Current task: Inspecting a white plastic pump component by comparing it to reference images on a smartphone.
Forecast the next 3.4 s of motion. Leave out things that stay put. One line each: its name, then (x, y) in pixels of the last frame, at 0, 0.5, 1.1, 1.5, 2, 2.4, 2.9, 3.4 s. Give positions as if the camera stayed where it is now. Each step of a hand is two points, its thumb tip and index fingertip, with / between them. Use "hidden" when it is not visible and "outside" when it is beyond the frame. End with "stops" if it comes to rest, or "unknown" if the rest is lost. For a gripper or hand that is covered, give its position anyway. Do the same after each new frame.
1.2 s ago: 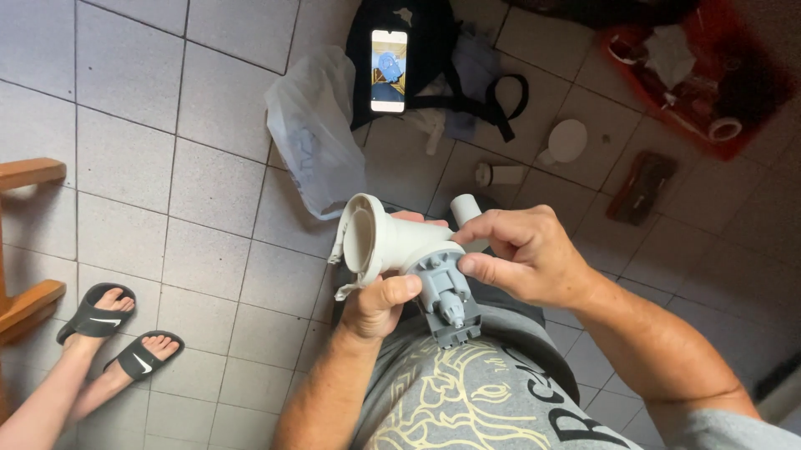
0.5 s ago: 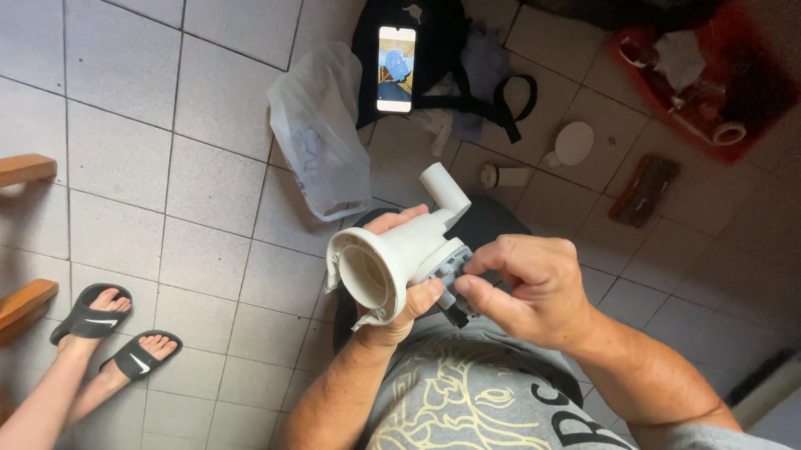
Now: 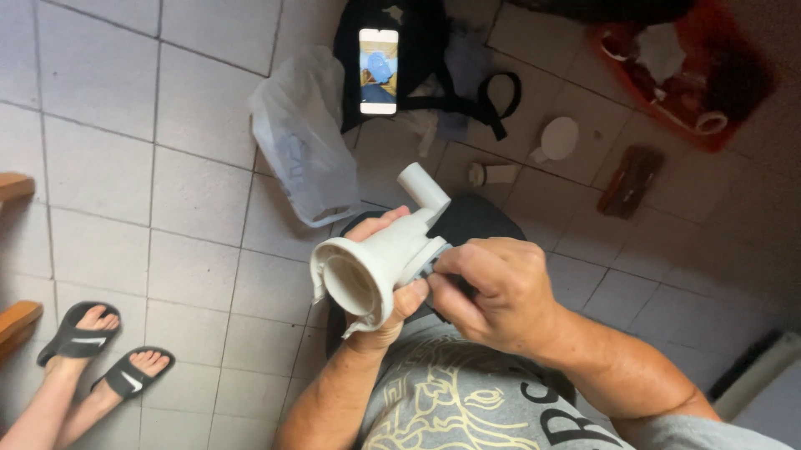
white and grey plastic pump: (388, 257) (403, 258) (395, 243) (362, 232) (366, 230) (366, 264) (309, 334) (248, 339)
orange and black screwdriver bit case: (630, 183) (630, 183) (630, 183) (630, 183) (634, 174) (620, 168) (414, 182) (383, 177)
left hand: (427, 278)/(381, 219) (426, 287)/(399, 221) (397, 260)/(392, 211) (355, 247)/(360, 202) (371, 239)/(381, 193) (356, 286)/(357, 226) (300, 354)/(302, 297) (234, 364)/(243, 307)
right hand: (430, 269)/(435, 275) (454, 277)/(465, 284) (517, 213)/(524, 205) (548, 207)/(557, 201) (595, 196)/(625, 196) (578, 199)/(610, 185) (427, 220)/(440, 174) (398, 210)/(404, 161)

